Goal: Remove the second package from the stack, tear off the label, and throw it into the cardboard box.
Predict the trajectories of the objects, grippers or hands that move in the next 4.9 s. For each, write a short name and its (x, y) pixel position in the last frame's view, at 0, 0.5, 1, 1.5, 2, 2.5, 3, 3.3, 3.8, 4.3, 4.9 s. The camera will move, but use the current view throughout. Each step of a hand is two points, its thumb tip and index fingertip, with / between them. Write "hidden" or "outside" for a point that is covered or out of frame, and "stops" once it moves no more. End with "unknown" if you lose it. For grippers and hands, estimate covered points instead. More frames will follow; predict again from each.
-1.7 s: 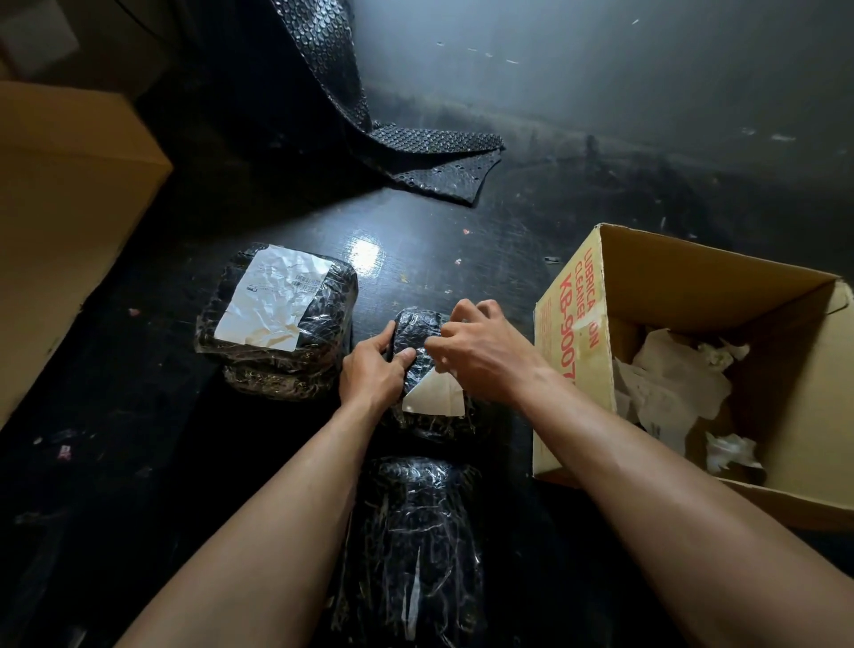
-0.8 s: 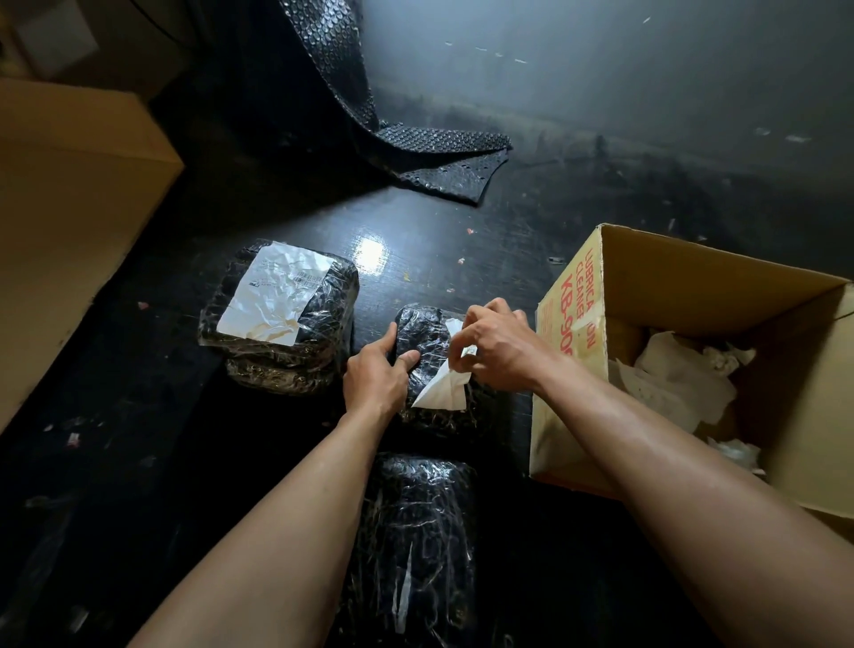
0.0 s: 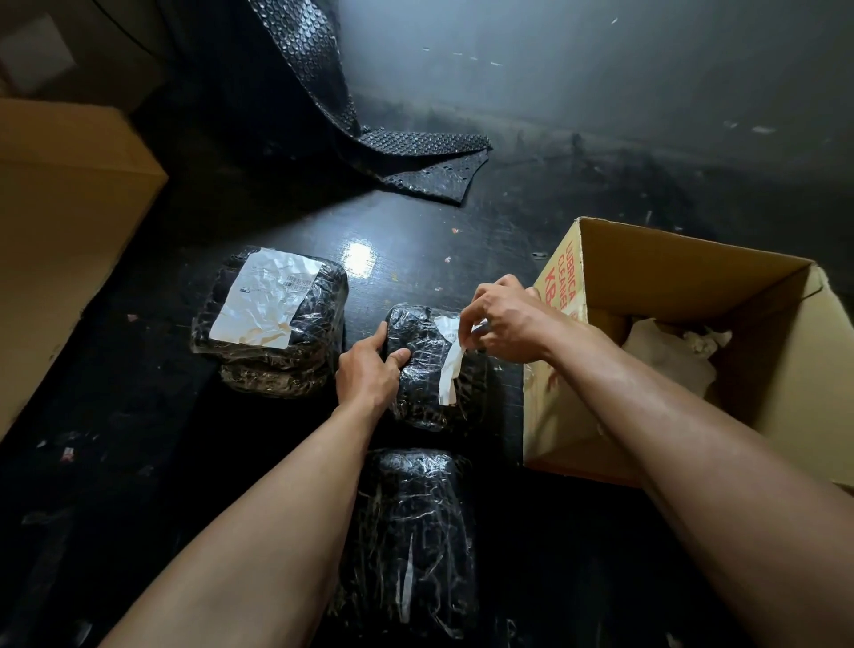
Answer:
white paper label: (450, 370) (453, 375) (457, 372) (461, 341) (467, 288) (568, 245) (654, 322) (655, 327) (642, 329) (622, 359) (647, 384)
left hand: (405, 347)/(381, 320) (418, 345)/(395, 313) (429, 356)/(396, 319) (430, 358)/(398, 319) (430, 359)/(403, 327) (493, 316)/(472, 284) (604, 347)/(592, 305) (599, 343)/(598, 302) (601, 355)/(595, 305) stops
right hand: (462, 341)/(458, 344) (464, 335)/(452, 340) (469, 335)/(461, 340) (494, 303)/(482, 313) (505, 278)/(481, 275) (603, 247)/(591, 238) (694, 327)/(686, 315) (667, 343)/(668, 339) (651, 349)/(658, 332) (659, 364)/(653, 359) (674, 361)/(676, 356)

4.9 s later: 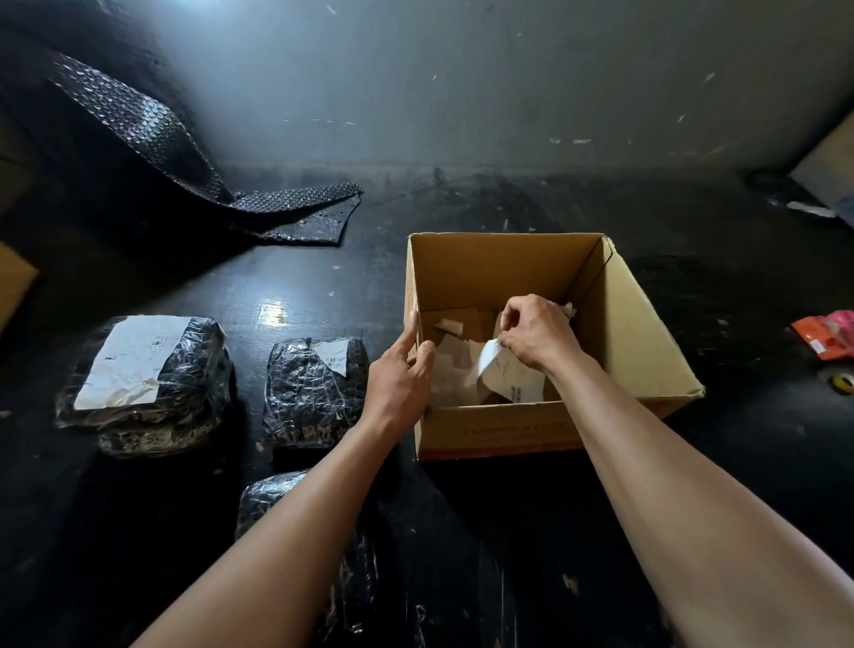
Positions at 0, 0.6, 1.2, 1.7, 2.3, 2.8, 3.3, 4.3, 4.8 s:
small torn label corner: (332, 354) (332, 354) (332, 354) (329, 352) (335, 358) (337, 360) (340, 361) (333, 303) (457, 285)
left hand: (426, 339)/(416, 304) (427, 337)/(418, 303) (333, 358)/(322, 341) (315, 381)/(287, 348) (315, 381)/(271, 341) (312, 381)/(270, 343) (311, 381)/(271, 345) (310, 374)/(276, 352) (414, 318)/(390, 285)
right hand: (504, 334)/(502, 329) (500, 332)/(494, 326) (376, 270)/(378, 262) (336, 348)/(334, 338) (330, 347)/(323, 344) (331, 341)/(330, 343) (336, 346)/(331, 351) (349, 295)/(342, 273) (473, 280)/(473, 279)

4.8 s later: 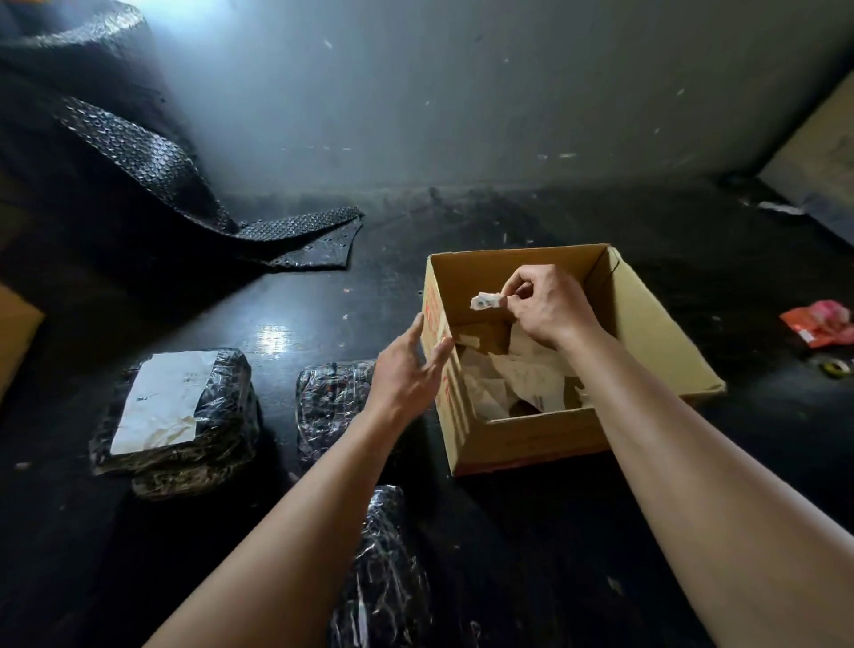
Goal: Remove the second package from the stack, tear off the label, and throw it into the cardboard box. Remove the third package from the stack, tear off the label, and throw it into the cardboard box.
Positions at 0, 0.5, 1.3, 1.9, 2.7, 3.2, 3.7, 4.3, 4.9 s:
small torn label corner: (487, 302) (520, 359) (519, 351) (523, 357) hidden hidden hidden hidden hidden
left hand: (450, 337)/(420, 306) (471, 354)/(453, 319) (467, 354)/(449, 320) (469, 356)/(448, 321) (467, 356)/(452, 318) (470, 352)/(451, 315) (401, 353)/(385, 341) (122, 408)/(120, 385) (115, 406)/(140, 356)
right hand: (503, 297)/(504, 296) (531, 350)/(527, 349) (529, 351)/(532, 351) (522, 350)/(528, 346) (531, 346)/(521, 352) (514, 336)/(515, 337) (435, 316)/(438, 309) (210, 392)/(235, 373) (186, 363)/(186, 355)

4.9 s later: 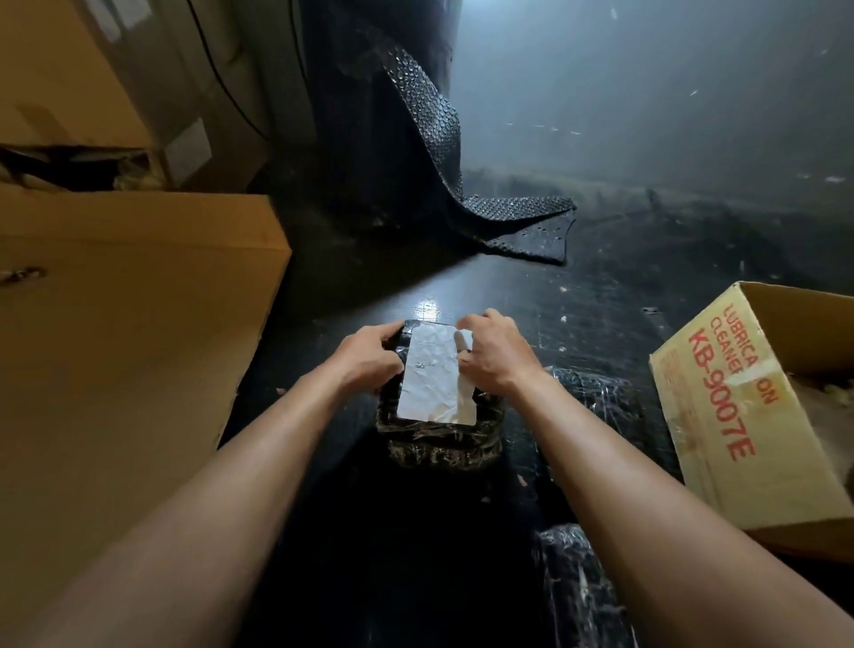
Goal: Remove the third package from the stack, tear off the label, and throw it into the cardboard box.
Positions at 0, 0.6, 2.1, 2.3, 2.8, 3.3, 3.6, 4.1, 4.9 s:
left hand: (392, 366)/(410, 321) (394, 366)/(405, 313) (401, 365)/(401, 326) (400, 365)/(405, 314) (399, 365)/(401, 317) (401, 364)/(397, 318) (400, 365)/(397, 319) (398, 366)/(396, 318) (409, 360)/(399, 319)
right hand: (464, 341)/(456, 331) (433, 332)/(425, 330) (446, 330)/(434, 324) (442, 335)/(430, 306) (431, 330)/(432, 331) (442, 338)/(439, 336) (451, 342)/(445, 340) (454, 349)/(447, 345) (462, 354)/(458, 349)

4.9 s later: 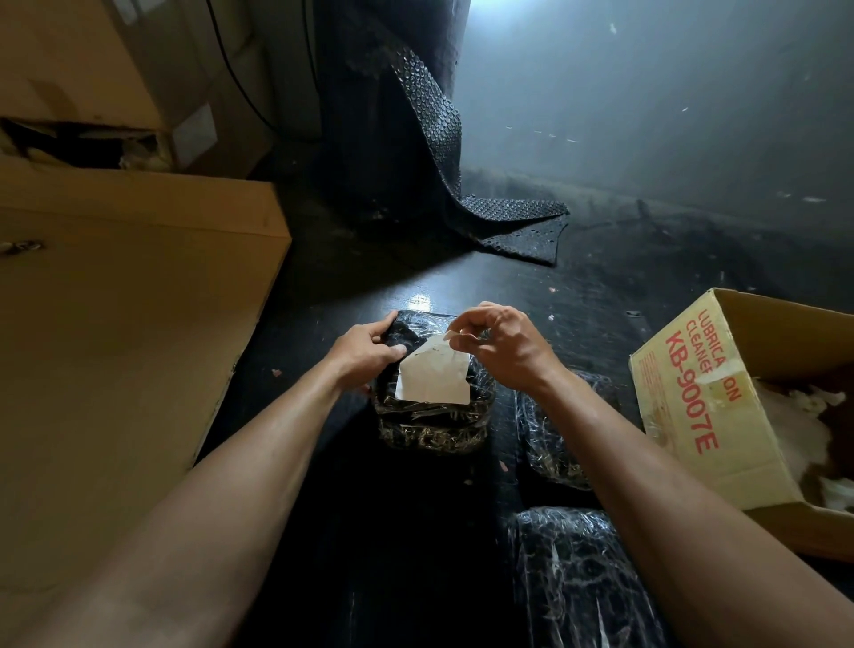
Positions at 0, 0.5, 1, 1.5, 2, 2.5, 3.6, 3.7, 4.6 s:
large white shipping label: (435, 371) (436, 370) (436, 372) (438, 372) (459, 359) (469, 357) (483, 312) (482, 323) (778, 344)
left hand: (402, 347)/(395, 308) (404, 345)/(394, 308) (405, 347)/(394, 308) (403, 346)/(393, 308) (403, 348)/(392, 311) (402, 346)/(392, 312) (428, 377)/(382, 337) (427, 376)/(382, 336) (741, 380)/(714, 333)
right hand: (453, 342)/(450, 337) (459, 339)/(454, 332) (458, 344)/(451, 317) (459, 344)/(456, 333) (485, 330)/(480, 321) (498, 333)/(498, 322) (541, 292)/(539, 278) (539, 299)/(537, 288) outside

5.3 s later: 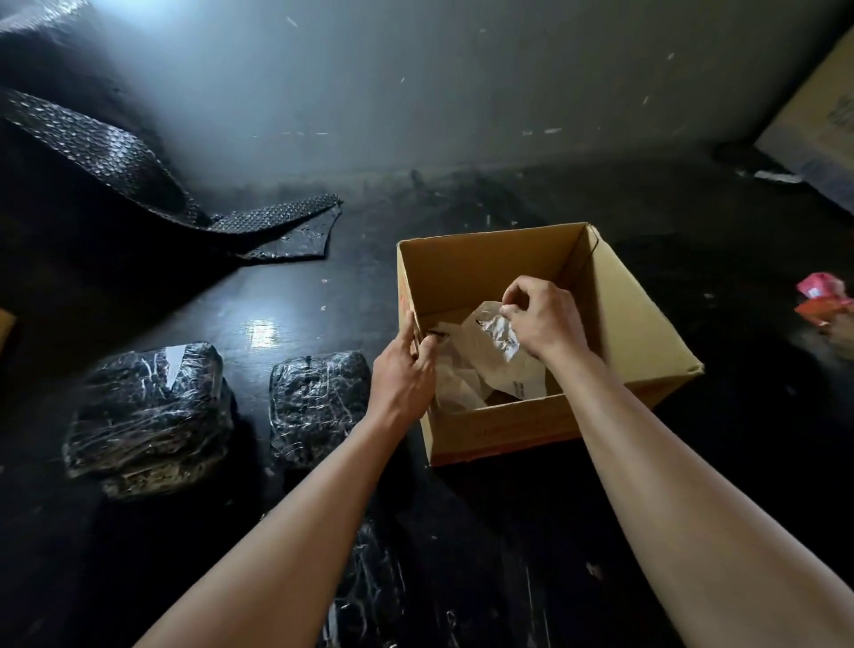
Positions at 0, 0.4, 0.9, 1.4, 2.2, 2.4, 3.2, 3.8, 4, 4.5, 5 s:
large white shipping label: (490, 341) (495, 343) (490, 333) (524, 349) (538, 341) stops
black plastic-wrapped package: (145, 408) (145, 408) (145, 408) (145, 408) (145, 408) (145, 408) (140, 407) (119, 449) (108, 503) (127, 599) (132, 597)
left hand: (434, 334)/(426, 300) (435, 334)/(421, 298) (429, 336)/(419, 300) (429, 335)/(416, 300) (183, 496)/(189, 477) (97, 526)/(100, 505) (99, 534)/(81, 495) (82, 539)/(78, 497) (80, 548)/(75, 504) (65, 563)/(62, 519) (66, 559)/(61, 519)
right hand: (503, 305)/(503, 300) (497, 302)/(496, 303) (500, 309)/(510, 307) (495, 311)/(506, 301) (236, 355)/(265, 333) (169, 400)/(230, 366) (151, 402)/(214, 367) (139, 454)/(200, 410) (128, 515)/(195, 461) (145, 616)/(207, 554) (152, 609)/(212, 548)

